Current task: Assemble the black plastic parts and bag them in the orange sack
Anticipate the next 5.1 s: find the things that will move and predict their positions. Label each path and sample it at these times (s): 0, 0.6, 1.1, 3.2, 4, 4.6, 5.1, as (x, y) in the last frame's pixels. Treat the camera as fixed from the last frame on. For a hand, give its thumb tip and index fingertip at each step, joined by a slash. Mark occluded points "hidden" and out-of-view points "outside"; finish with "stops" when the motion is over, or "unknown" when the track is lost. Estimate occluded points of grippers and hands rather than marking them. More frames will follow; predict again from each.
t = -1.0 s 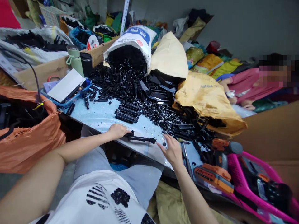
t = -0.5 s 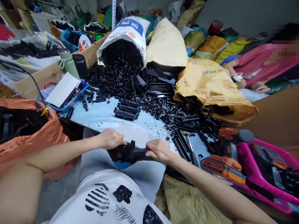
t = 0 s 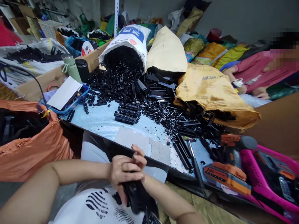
black plastic hinged assembly: (135, 192) (126, 126) (121, 125) stops
flat black plastic channel piece: hidden (141, 87) (140, 88) (143, 142) (143, 134) (141, 138) (144, 132)
short black plastic link: hidden hidden (100, 102) hidden (122, 132) (135, 130) (139, 129)
left hand: (126, 202)/(139, 173) (127, 125)/(128, 114) (102, 103)/(104, 104) (120, 133)/(118, 132) (121, 135)/(123, 132) (134, 134)/(137, 128) (137, 133)/(140, 125)
right hand: (139, 167)/(129, 152) (132, 97)/(137, 94) (145, 91)/(142, 94) (132, 178)/(133, 182) (144, 137)/(146, 130) (141, 133)/(139, 125) (141, 135)/(141, 124)

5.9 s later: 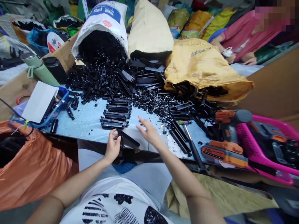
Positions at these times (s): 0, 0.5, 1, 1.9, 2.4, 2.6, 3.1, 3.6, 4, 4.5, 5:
small hammer with black grip: (191, 142) (191, 142) (191, 142) (191, 142) (191, 142) (191, 142) (191, 142) (191, 142) (191, 142) (190, 145) (187, 134)
flat black plastic channel piece: (128, 139) (127, 138) (124, 137) (119, 137) (118, 138) (118, 138) (120, 136) (117, 134) (114, 133) stops
long black plastic arm: hidden hidden (165, 111) (138, 145) (136, 144) (136, 143) (135, 142) (133, 132) (129, 135) (137, 139) (136, 137)
left hand: (120, 137)/(117, 128) (125, 139)/(134, 136) (129, 131)/(128, 121) (134, 149)/(131, 135) (131, 146)/(130, 134) (132, 145)/(130, 133) (123, 148)/(123, 137) (113, 136)/(115, 131) (111, 134)/(114, 127) (128, 149)/(129, 137) (140, 145)/(144, 138)
right hand: (138, 125)/(139, 116) (190, 91)/(199, 92) (177, 124)/(177, 114) (139, 147)/(142, 144) (140, 147)/(142, 144) (141, 144)/(143, 142) (138, 142)/(142, 141) (135, 132)/(139, 138) (131, 136)/(135, 137) (177, 132)/(181, 130) (184, 134)/(184, 140)

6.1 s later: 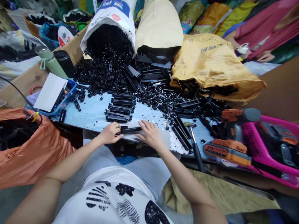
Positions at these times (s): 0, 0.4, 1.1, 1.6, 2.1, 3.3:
flat black plastic channel piece: (120, 129) (117, 129) (128, 128) (128, 128) (128, 128) (130, 129)
short black plastic link: hidden hidden (122, 132) (122, 132) (122, 132) (131, 133)
long black plastic arm: (134, 129) (134, 132) (145, 134) stops
left hand: (123, 137)/(120, 135) (131, 136)/(129, 126) (104, 96)/(102, 97) (115, 122)/(116, 124) (118, 125)/(120, 121) (133, 134)/(131, 125)
right hand: (139, 134)/(141, 126) (138, 132)/(139, 132) (148, 122)/(148, 120) (150, 110)/(150, 109) (146, 120)/(145, 119) (141, 136)/(146, 130)

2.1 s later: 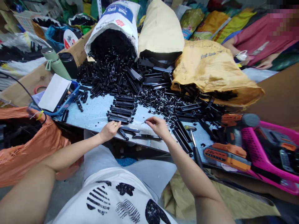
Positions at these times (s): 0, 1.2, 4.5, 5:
orange and gray cordless drill: (233, 139) (233, 139) hidden (123, 93)
short black plastic link: (123, 134) (131, 135) hidden hidden
left hand: (119, 126)/(122, 122) (134, 136)/(132, 126) (138, 111)/(132, 103) (133, 124)/(129, 113)
right hand: (147, 122)/(146, 121) (142, 138)/(146, 132) unknown

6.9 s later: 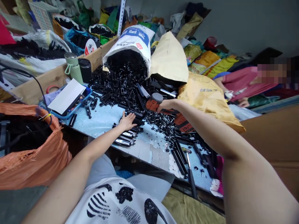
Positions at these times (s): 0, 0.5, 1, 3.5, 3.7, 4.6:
orange and gray cordless drill: (167, 110) (167, 116) hidden hidden (227, 174) (227, 174)
bunch of black plastic assemblies: (128, 130) (128, 130) (128, 130) (128, 130) (128, 130) (124, 138)
left hand: (137, 124)/(137, 117) (136, 124)/(137, 117) (138, 140)/(133, 127) (131, 144)/(131, 142) (118, 139)/(117, 137) (118, 150)/(118, 149)
right hand: (155, 113)/(157, 113) (157, 120)/(154, 117) unknown

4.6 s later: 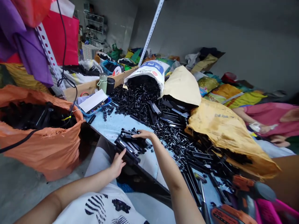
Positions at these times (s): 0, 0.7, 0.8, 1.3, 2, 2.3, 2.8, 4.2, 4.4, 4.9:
bunch of black plastic assemblies: (131, 144) (111, 125) (104, 118) (42, 112) (45, 118) stops
left hand: (125, 149)/(124, 151) (105, 130)/(102, 125) (96, 122)/(94, 118) (33, 110)/(7, 114) (52, 131)/(33, 124) (80, 128)/(65, 118) (135, 129)/(133, 121) (149, 125)/(148, 117) stops
right hand: (133, 137)/(136, 131) (111, 129)/(111, 126) (103, 120)/(104, 118) (43, 115)/(46, 111) (81, 131)/(84, 125) (112, 144)/(112, 141) (147, 163)/(147, 160) (122, 123)/(125, 123) stops

